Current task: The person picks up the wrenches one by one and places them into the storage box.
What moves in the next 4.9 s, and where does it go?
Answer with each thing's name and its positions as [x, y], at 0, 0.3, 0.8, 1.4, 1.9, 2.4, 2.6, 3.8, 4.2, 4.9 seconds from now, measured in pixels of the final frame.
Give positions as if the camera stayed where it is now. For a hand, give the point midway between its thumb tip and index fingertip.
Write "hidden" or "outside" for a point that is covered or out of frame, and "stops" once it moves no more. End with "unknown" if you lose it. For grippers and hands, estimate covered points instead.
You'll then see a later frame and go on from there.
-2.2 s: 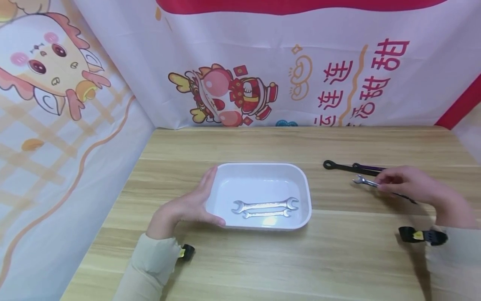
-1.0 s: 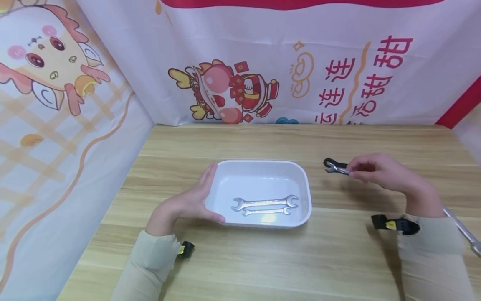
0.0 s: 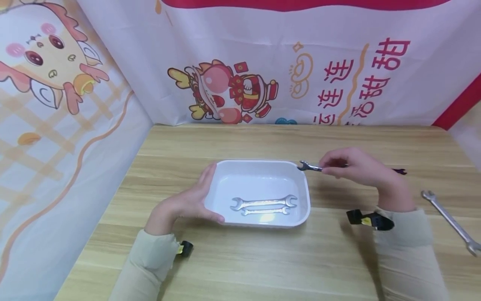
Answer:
small silver open-end wrench: [327, 171] [314, 172] [296, 175] [275, 182] [269, 188] [270, 191] stops
right hand: [315, 171] [303, 172] [285, 175] [265, 184] [259, 189] [260, 191] [261, 191] [262, 194] [260, 193] [287, 176]

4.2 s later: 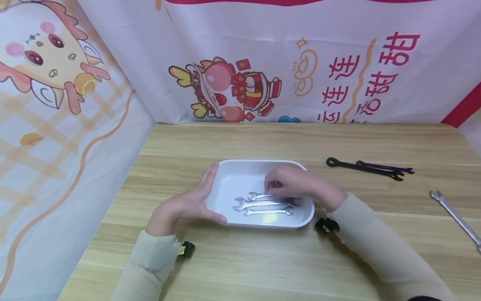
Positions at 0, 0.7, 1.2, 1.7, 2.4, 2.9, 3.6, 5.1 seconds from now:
right hand: [263, 193] [291, 176] [319, 159] [340, 156] [355, 166] [353, 172] [352, 176] [355, 170]

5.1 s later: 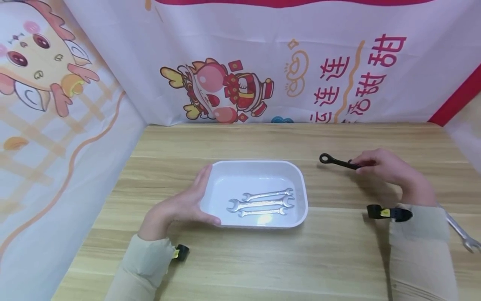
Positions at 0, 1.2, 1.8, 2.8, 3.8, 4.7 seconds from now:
black combination wrench: [358, 168] [340, 162] [322, 160] [274, 170] [255, 187] [256, 190]
right hand: [347, 169] [331, 163] [314, 162] [268, 173] [247, 189] [249, 192]

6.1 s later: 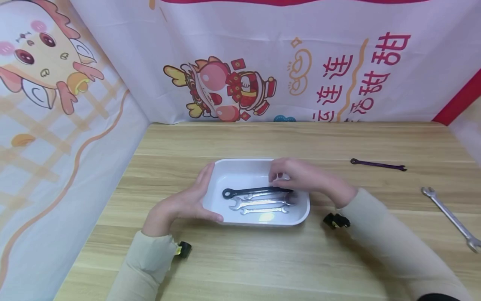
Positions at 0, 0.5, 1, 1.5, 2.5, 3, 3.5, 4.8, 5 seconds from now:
right hand: [267, 185] [289, 169] [320, 156] [344, 152] [357, 163] [361, 165] stops

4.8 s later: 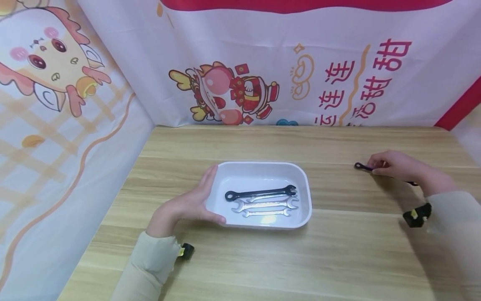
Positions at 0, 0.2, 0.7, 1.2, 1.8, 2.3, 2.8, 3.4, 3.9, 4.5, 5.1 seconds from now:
small purple wrench: [385, 174] [385, 173] [376, 170] [365, 169] [350, 169] [336, 169] [318, 166] [290, 179] [272, 191] stops
right hand: [365, 170] [363, 170] [354, 167] [344, 165] [331, 167] [318, 167] [299, 165] [273, 179] [257, 191] [254, 197] [256, 196]

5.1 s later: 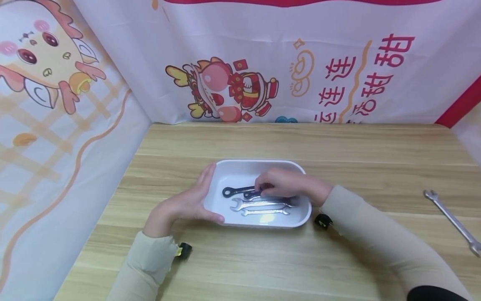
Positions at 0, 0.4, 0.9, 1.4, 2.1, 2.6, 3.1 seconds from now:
right hand: [255, 195] [255, 195] [257, 195] [257, 192] [268, 188] [298, 180] [353, 177]

